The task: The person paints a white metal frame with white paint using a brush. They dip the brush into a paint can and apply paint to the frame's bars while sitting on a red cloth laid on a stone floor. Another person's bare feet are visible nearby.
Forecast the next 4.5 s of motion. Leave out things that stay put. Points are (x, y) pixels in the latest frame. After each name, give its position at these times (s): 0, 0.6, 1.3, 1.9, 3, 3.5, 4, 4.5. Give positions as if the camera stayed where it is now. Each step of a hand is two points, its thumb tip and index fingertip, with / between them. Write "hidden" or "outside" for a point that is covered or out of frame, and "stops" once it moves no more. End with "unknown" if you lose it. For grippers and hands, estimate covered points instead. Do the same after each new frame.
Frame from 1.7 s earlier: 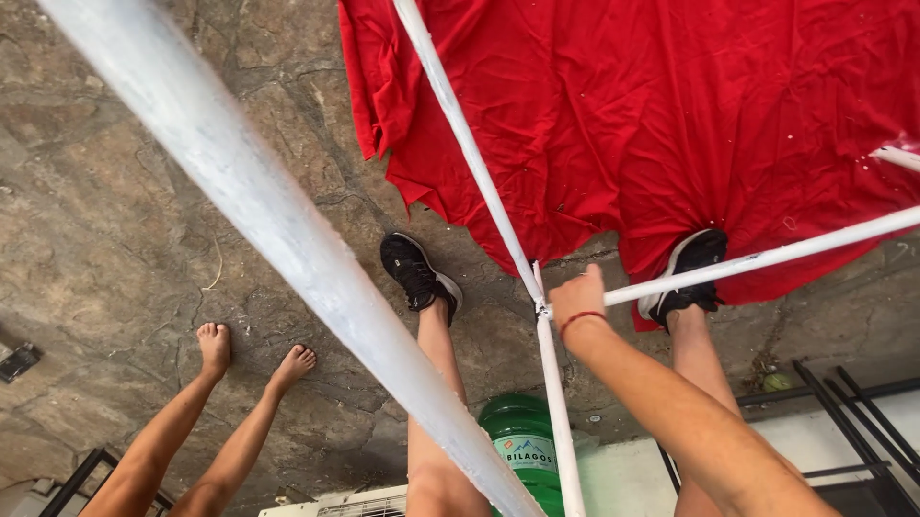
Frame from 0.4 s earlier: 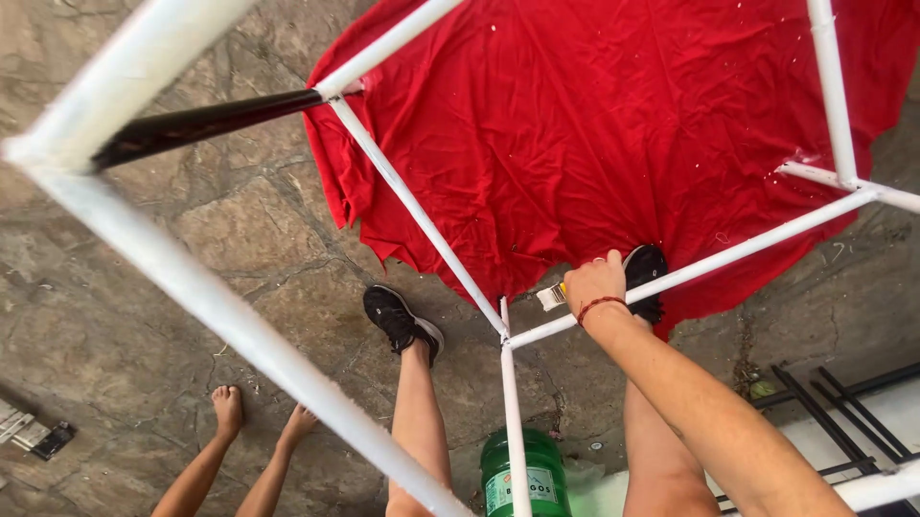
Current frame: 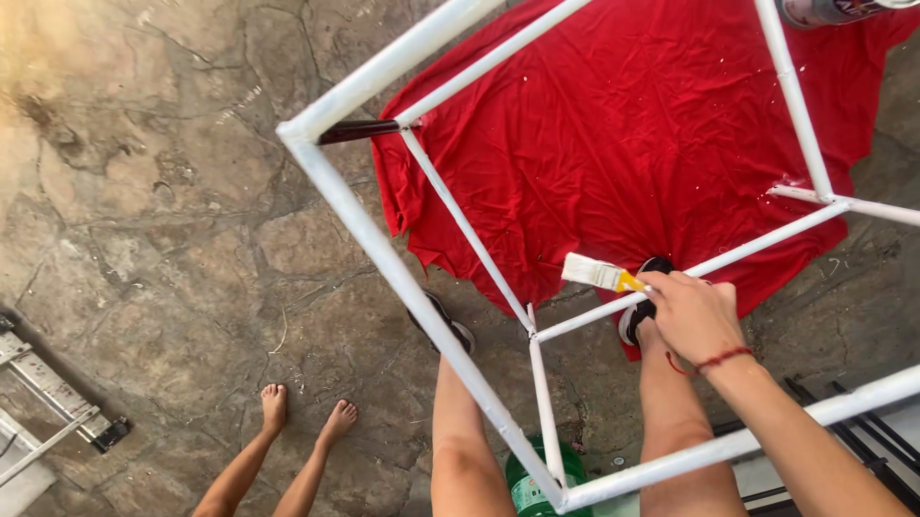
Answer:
yellow-handled paintbrush: (615, 279) outside outside outside outside (509, 497) (422, 465) outside
right hand: (655, 292)/(639, 283) outside outside outside outside/(480, 507) (486, 507)/(495, 505) (409, 493)/(412, 489) outside

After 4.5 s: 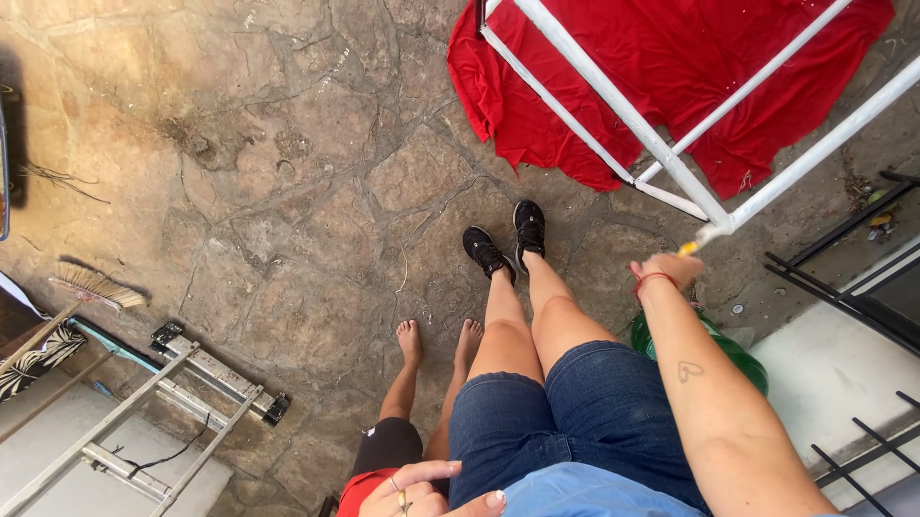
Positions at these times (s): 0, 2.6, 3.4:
yellow-handled paintbrush: (691, 246) (560, 102) (659, 205)
right hand: (675, 261)/(678, 257) (558, 136)/(558, 132) (657, 232)/(654, 228)

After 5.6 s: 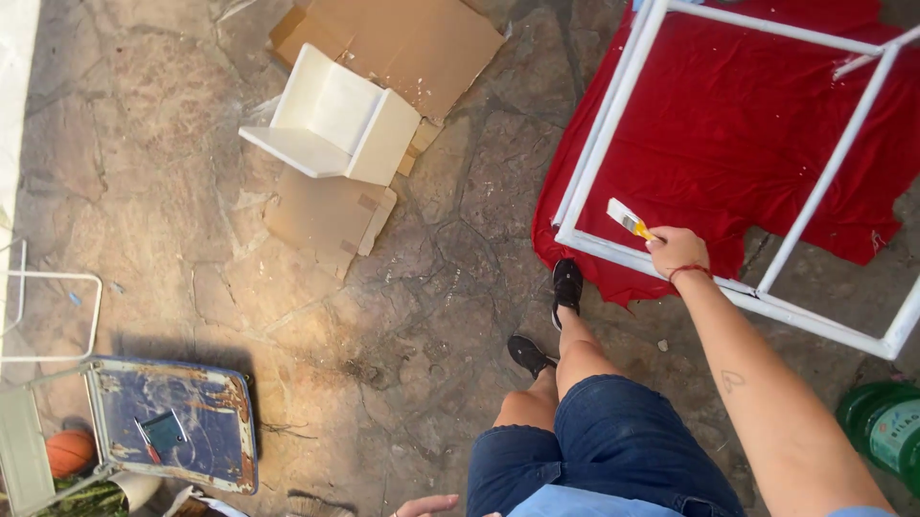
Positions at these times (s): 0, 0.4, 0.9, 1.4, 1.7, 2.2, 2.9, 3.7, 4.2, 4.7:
yellow-handled paintbrush: (637, 227) (617, 234) (675, 142) (665, 187) (640, 185) (591, 217) (571, 151) outside outside outside
right hand: (651, 243)/(648, 232) (642, 247)/(621, 238) (687, 171)/(681, 150) (671, 223)/(676, 198) (634, 216)/(646, 209) (574, 247)/(599, 240) (547, 200)/(572, 178) outside outside outside

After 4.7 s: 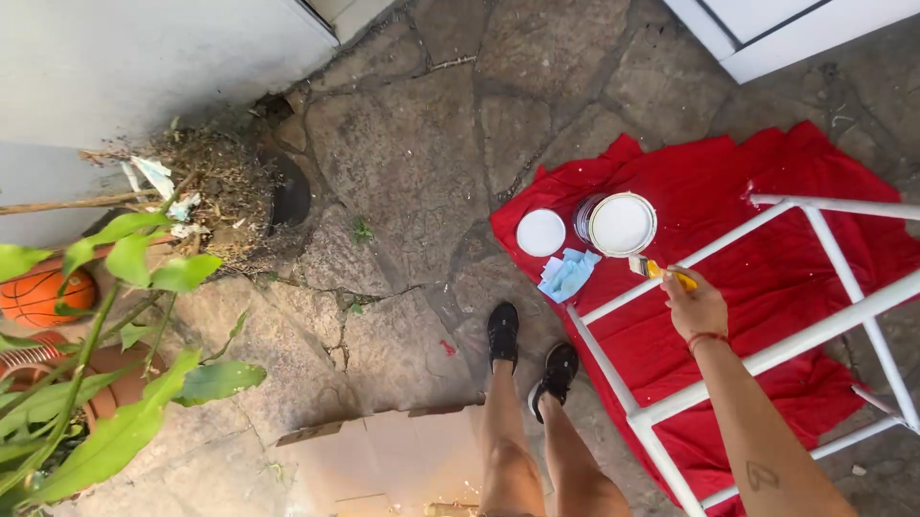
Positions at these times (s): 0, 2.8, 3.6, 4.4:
yellow-handled paintbrush: (654, 270) (904, 351) (907, 436) outside
left hand: (558, 482)/(572, 477) outside outside outside
right hand: (663, 282)/(667, 278) outside outside/(919, 480) outside

